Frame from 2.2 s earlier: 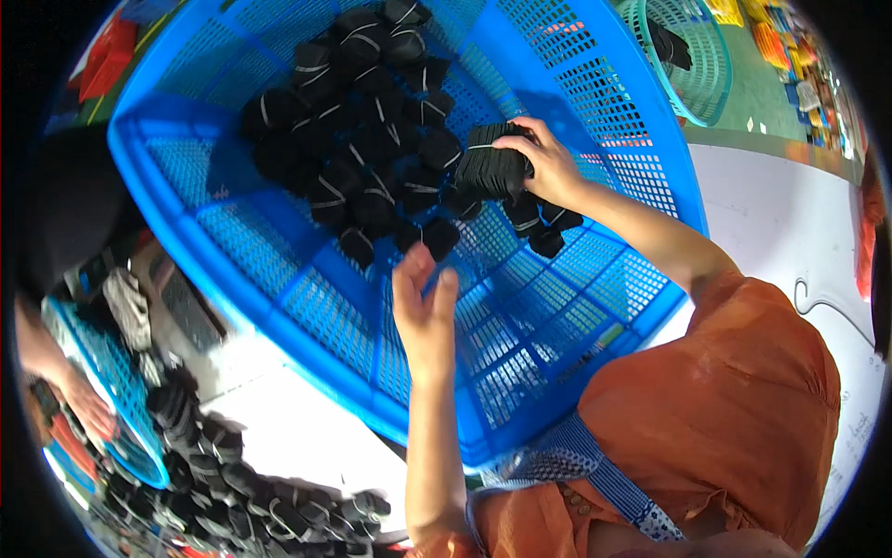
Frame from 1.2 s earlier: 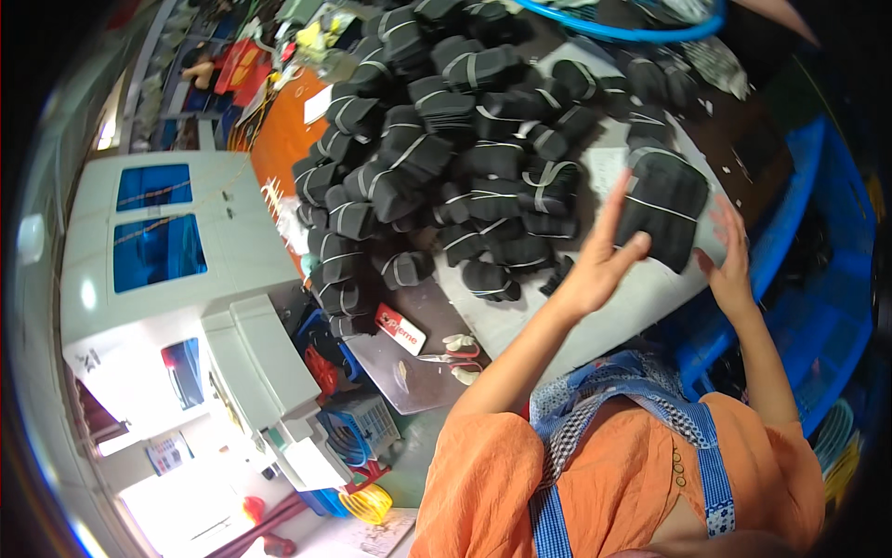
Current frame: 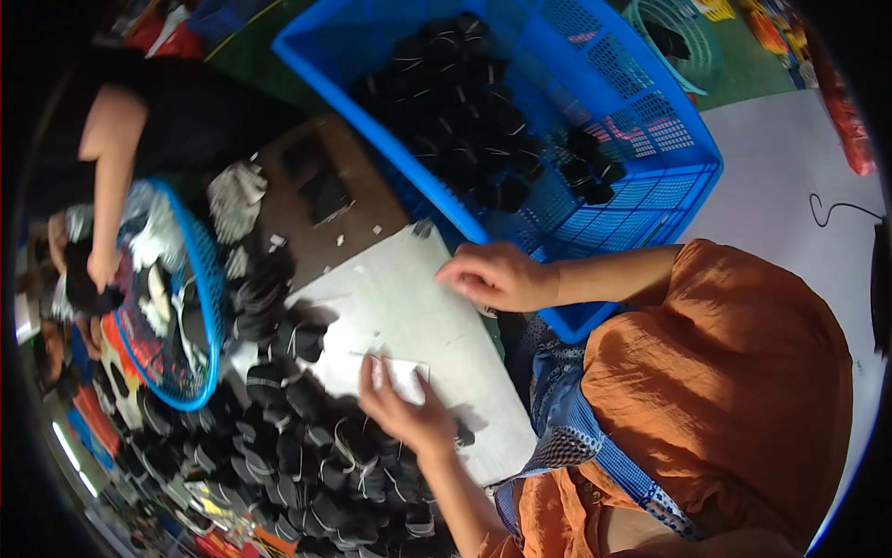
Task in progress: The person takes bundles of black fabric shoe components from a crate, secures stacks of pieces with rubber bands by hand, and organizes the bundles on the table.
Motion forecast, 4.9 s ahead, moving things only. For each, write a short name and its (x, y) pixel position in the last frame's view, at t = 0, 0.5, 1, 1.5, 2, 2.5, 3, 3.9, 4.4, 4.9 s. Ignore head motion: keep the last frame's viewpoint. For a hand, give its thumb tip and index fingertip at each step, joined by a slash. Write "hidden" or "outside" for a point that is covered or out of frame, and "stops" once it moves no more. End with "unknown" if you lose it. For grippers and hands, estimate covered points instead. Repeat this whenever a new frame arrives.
banded black fabric bundle: hidden hidden hidden (525, 170) (541, 216) (478, 346) (418, 418) hidden hidden hidden
left hand: (408, 375)/(377, 358) (489, 247)/(448, 224) (486, 241)/(455, 209) (483, 244)/(448, 219) (533, 234)/(491, 201) (469, 378)/(451, 328) (447, 432)/(405, 406) (273, 508)/(274, 509) (426, 344)/(396, 320) (503, 254)/(458, 223)
right hand: (464, 284)/(447, 275) (507, 142)/(509, 106) (552, 156)/(546, 139) (537, 178)/(529, 162) (564, 222)/(526, 193) (508, 343)/(491, 347) (441, 411)/(405, 424) (483, 298)/(463, 296) (514, 205)/(509, 200) (433, 147)/(417, 133)

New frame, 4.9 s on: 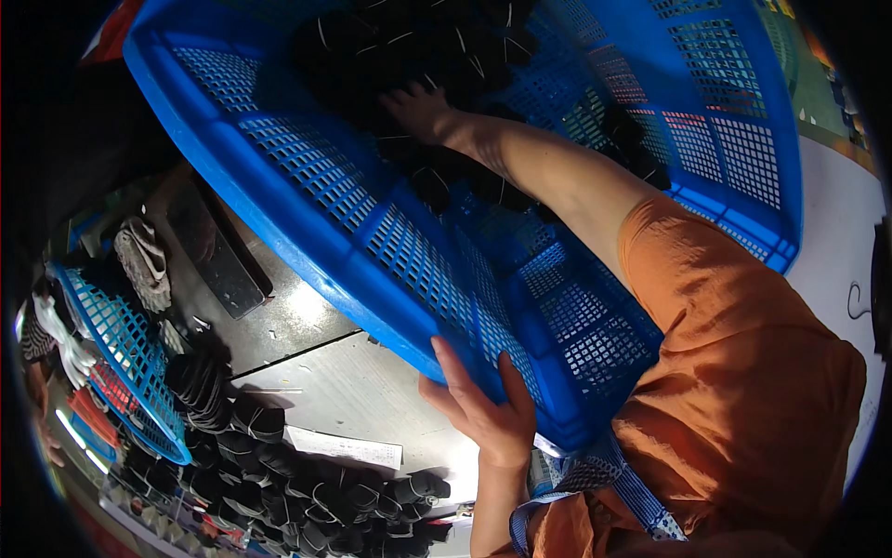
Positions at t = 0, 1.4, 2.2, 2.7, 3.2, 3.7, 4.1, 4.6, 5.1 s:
banded black fabric bundle: hidden hidden hidden hidden hidden (559, 286) (451, 496) outside outside
left hand: (498, 358)/(433, 339) (402, 519)/(405, 494) (252, 551)/(260, 548) (305, 494)/(279, 485) (513, 342)/(458, 314) (560, 373)/(509, 306) (474, 504)/(471, 456) outside/(351, 519) outside
right hand: (411, 118)/(389, 100) (432, 508)/(409, 549) (436, 412)/(388, 420) (533, 204)/(521, 192) (463, 149)/(434, 144) (615, 286)/(623, 299) (497, 506)/(471, 537) outside (369, 542)/outside

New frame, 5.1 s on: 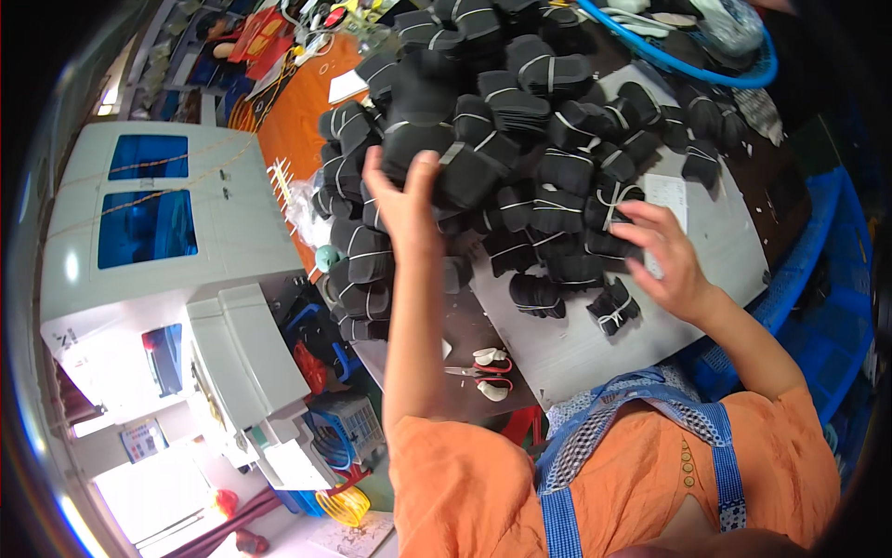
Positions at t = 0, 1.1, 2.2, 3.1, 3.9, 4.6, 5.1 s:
banded black fabric bundle: hidden hidden hidden (782, 282) (804, 313) (684, 209) outside
left hand: (423, 157)/(382, 149) (266, 121)/(274, 127) (775, 293)/(796, 248) (778, 293)/(799, 249) (796, 315)/(793, 297) (680, 278)/(666, 237) (625, 326)/(629, 292)
right hand: (638, 258)/(620, 229) (702, 306)/(706, 291) (803, 253)/(810, 271) (770, 293)/(796, 280) (813, 322)/(828, 312) (697, 246)/(719, 182) outside

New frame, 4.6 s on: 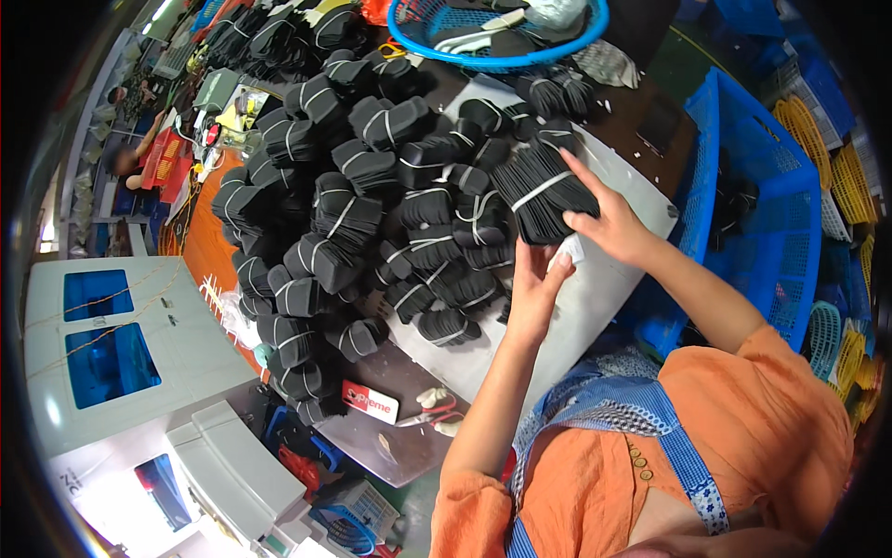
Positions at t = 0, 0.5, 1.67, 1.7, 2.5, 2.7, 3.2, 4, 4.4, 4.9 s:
banded black fabric bundle: (544, 191) (376, 41) hidden hidden hidden hidden hidden hidden hidden hidden
double-banded black fabric bundle: hidden hidden hidden hidden (711, 174) (720, 193) (730, 227) (624, 237) (406, 150) hidden
left hand: (566, 254)/(543, 224) (542, 321)/(536, 289) (674, 274)/(672, 238) (681, 270)/(679, 231) (687, 275)/(678, 217) (688, 269)/(678, 211) (711, 215)/(693, 195) (602, 241)/(578, 219) (404, 151)/(366, 158) (287, 144)/(264, 158)
right hand: (570, 217)/(567, 149) (395, 42)/(388, 23) (705, 260)/(706, 251) (703, 259)/(704, 250) (708, 166)/(714, 172) (725, 199)/(720, 187) (746, 252)/(730, 211) (650, 250)/(612, 193) (585, 217)/(566, 171) (709, 269)/(709, 254)

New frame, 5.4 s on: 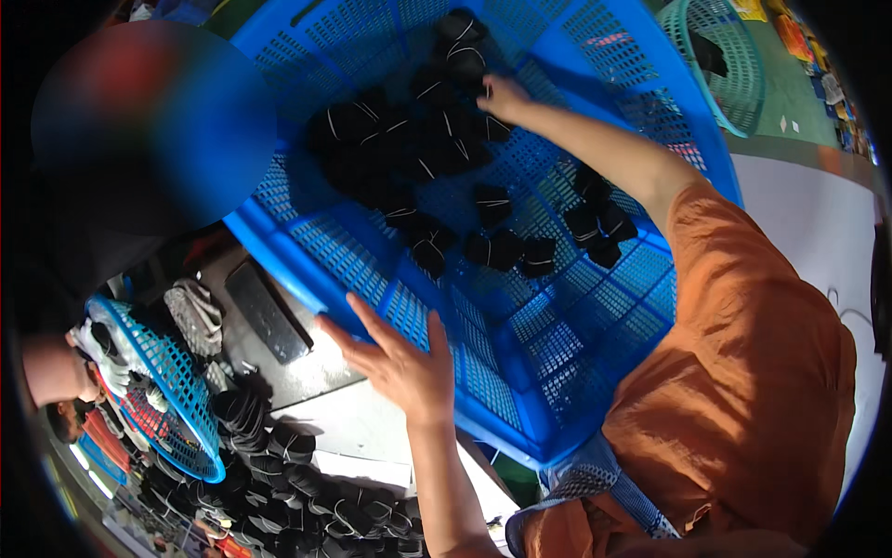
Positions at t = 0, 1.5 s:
banded black fabric bundle: (467, 66) (420, 417)
left hand: (422, 316)/(344, 297) (390, 528)/(385, 504)
right hand: (473, 104)/(481, 83) (435, 506)/(405, 540)

